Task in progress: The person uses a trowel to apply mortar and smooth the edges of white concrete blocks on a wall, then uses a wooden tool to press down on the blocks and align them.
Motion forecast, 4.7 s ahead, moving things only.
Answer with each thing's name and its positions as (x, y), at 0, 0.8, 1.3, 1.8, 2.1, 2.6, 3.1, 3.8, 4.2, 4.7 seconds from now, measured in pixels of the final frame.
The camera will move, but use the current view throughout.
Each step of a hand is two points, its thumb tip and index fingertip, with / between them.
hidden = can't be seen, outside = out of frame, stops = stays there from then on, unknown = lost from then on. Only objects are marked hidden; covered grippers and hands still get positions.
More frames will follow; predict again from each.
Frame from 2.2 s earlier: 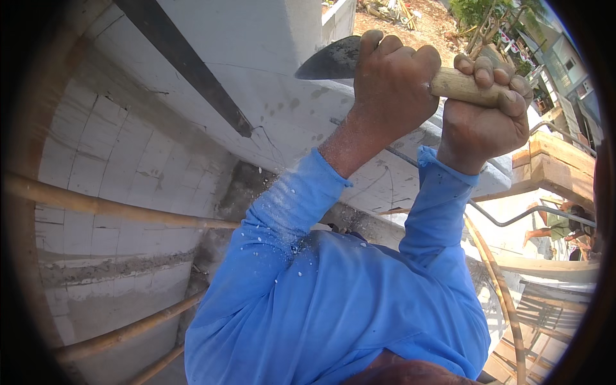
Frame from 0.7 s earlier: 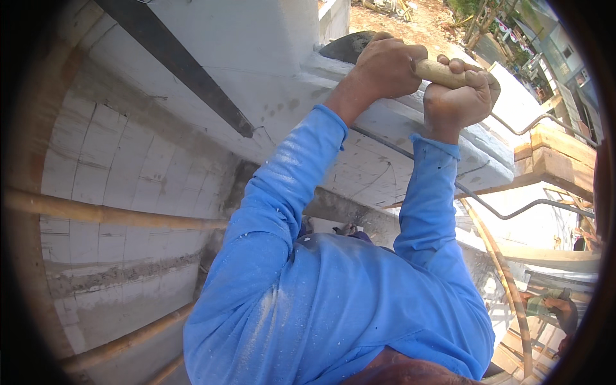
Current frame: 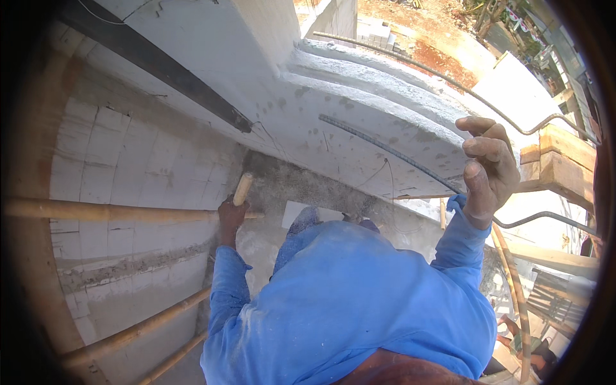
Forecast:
wooden-handled metal trowel: (239, 195) (281, 180) (270, 165) (262, 140) (258, 120) (231, 84) (230, 89) (216, 93) (206, 102) (207, 99)
left hand: (243, 199)/(236, 198) (284, 187)/(281, 177) (281, 173)/(276, 171) (271, 157)/(265, 143) (270, 134)/(263, 121) (244, 97)/(234, 81) (238, 101)/(235, 86) (216, 111)/(221, 91) (227, 116)/(228, 104) (376, 152)/(385, 138)
right hand: (470, 171)/(466, 144) (441, 204)/(443, 202) (500, 237)/(503, 238) (390, 179)/(394, 176) (401, 184)/(403, 183) (402, 183)/(404, 183) (421, 196)/(423, 196) (420, 200)/(422, 200) (493, 241)/(498, 241) (544, 210)/(541, 199)

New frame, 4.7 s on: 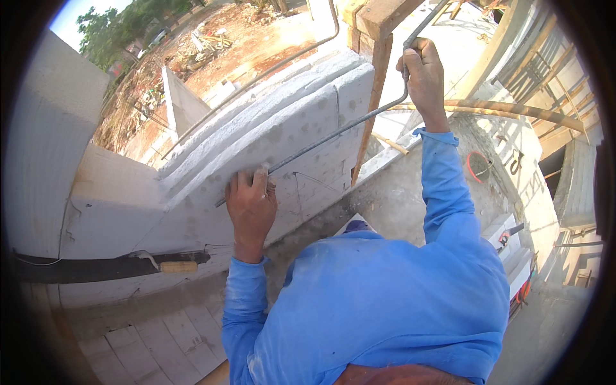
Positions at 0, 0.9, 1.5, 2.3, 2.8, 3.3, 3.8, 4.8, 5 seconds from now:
bent steel rebar: (403, 97) (358, 62) (386, 85) (406, 93) (385, 84) (357, 60) (355, 60) (359, 60) (364, 61)
left hand: (272, 181)/(266, 167) (222, 153)/(217, 156) (231, 164)/(226, 168) (227, 158)/(223, 163) (218, 157)/(213, 157) (244, 133)/(240, 130) (245, 129)/(242, 132) (329, 97)/(318, 102) (329, 100)/(317, 104)
right hand: (411, 50)/(403, 49) (368, 3)/(378, 8) (400, 9)/(408, 18) (411, 4)/(422, 18) (392, 5)/(400, 11) (363, 5)/outside (356, 5)/outside (377, 10)/outside (380, 6)/outside

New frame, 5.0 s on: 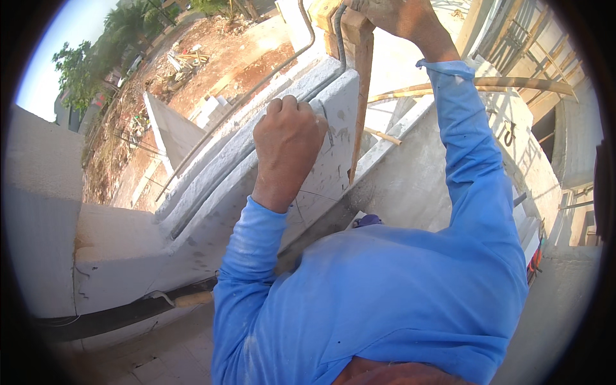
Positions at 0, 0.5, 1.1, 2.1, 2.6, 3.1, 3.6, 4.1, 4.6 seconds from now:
bent steel rebar: (343, 69) (343, 74) (340, 70) (344, 69) (342, 73) (326, 69) (330, 67) (333, 69) (334, 65)
left hand: (313, 118)/(301, 124) (315, 123)/(300, 131) (317, 110)/(304, 117) (281, 115)/(269, 123) (289, 133)/(266, 145) (279, 119)/(257, 134) outside outside outside
right hand: (350, 6)/outside (347, 3)/(359, 4) outside (337, 9)/(346, 14) (352, 28)/(375, 10) (318, 72)/(343, 39) (319, 75)/(340, 40) (322, 71)/(345, 37) (340, 63)/(342, 41)

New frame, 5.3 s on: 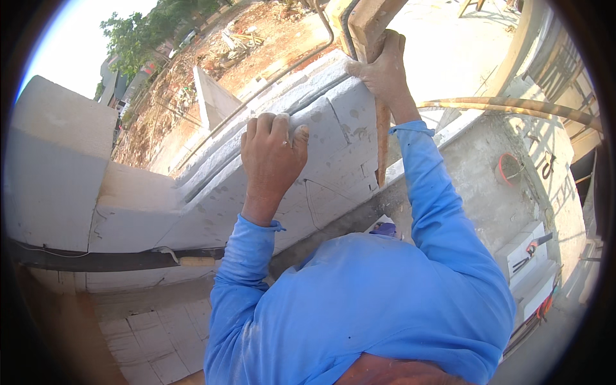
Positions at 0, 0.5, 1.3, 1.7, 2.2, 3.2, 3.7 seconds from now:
left hand: (304, 126)/(289, 124) (312, 114)/(292, 120) outside outside outside (243, 77)/(241, 65) (214, 205)/(208, 201)
right hand: (347, 64)/(374, 36) (350, 63)/(378, 36) (348, 67)/(372, 36) (347, 66)/(373, 34) (332, 41)/(358, 22) (346, 39)/(364, 20) outside

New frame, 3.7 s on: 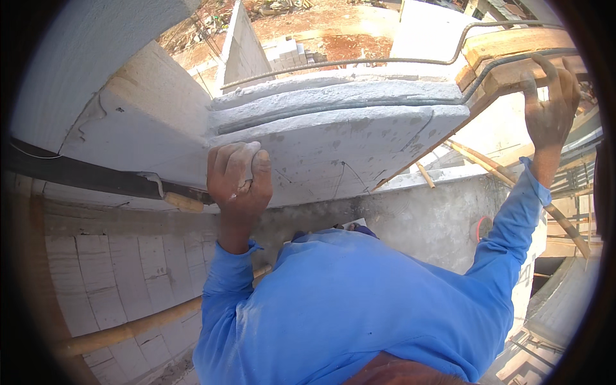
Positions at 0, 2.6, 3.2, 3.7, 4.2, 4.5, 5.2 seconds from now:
wooden-handled metal trowel: (162, 192) (162, 189) (165, 194) (204, 211) (289, 95) (376, 40) (401, 61)
bent steel rebar: (462, 101) hidden (481, 149) stops
left hand: (262, 151)/(258, 144) (200, 197)/(187, 197) (182, 185)/(167, 191) (229, 202)/(214, 197) (269, 108)/(272, 94) (367, 36)/(368, 34) outside

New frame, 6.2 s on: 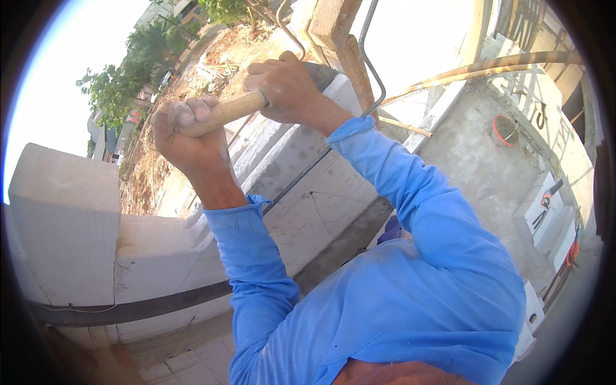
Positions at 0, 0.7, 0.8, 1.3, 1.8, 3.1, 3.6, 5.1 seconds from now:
wooden-handled metal trowel: (262, 98) (293, 101) (302, 106) (253, 116) (268, 111) (276, 128) (300, 119) (311, 120)
left hand: (164, 110)/(171, 130) (212, 131)/(211, 148) (242, 133)/(230, 153) (162, 188)/(159, 160) (191, 163)/(185, 153) (231, 215)/(215, 201) (284, 202)/(260, 198) (308, 195)/(275, 196)
right hand: (256, 100)/(254, 98) (262, 92)/(265, 88) (266, 99)/(271, 93) (241, 114)/(240, 107) (264, 116)/(259, 106) (254, 126)/(251, 119) (275, 123)/(273, 120) (273, 113)/(279, 110)

